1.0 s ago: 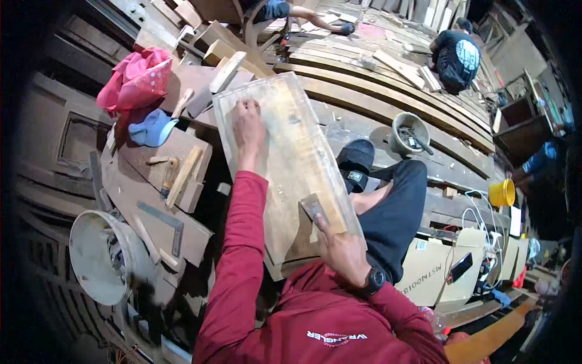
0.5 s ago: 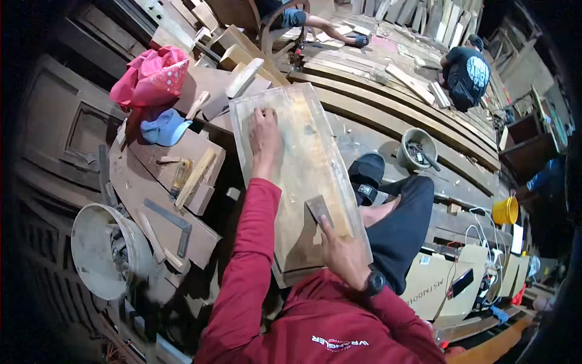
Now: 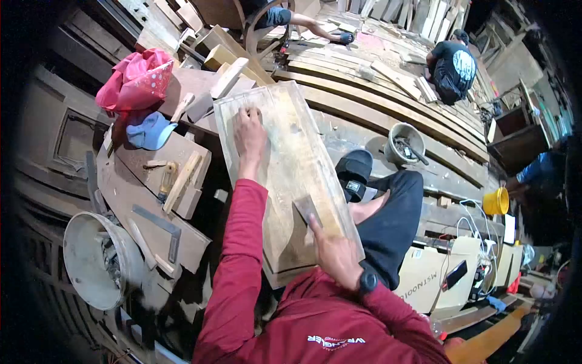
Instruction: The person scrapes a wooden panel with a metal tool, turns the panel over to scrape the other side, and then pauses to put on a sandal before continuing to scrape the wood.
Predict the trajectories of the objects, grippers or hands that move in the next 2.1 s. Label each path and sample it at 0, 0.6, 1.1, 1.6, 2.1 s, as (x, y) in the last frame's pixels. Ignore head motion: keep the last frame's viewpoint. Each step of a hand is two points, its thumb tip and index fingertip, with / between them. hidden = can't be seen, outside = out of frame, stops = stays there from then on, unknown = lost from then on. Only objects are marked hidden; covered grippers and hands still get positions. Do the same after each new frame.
flat metal scraper: (307, 210) (319, 238) (318, 231) (319, 233) (313, 224)
right hand: (317, 243)/(314, 217) (329, 265)/(326, 239) (328, 262)/(326, 236) (327, 263)/(326, 237) (326, 256)/(320, 229)

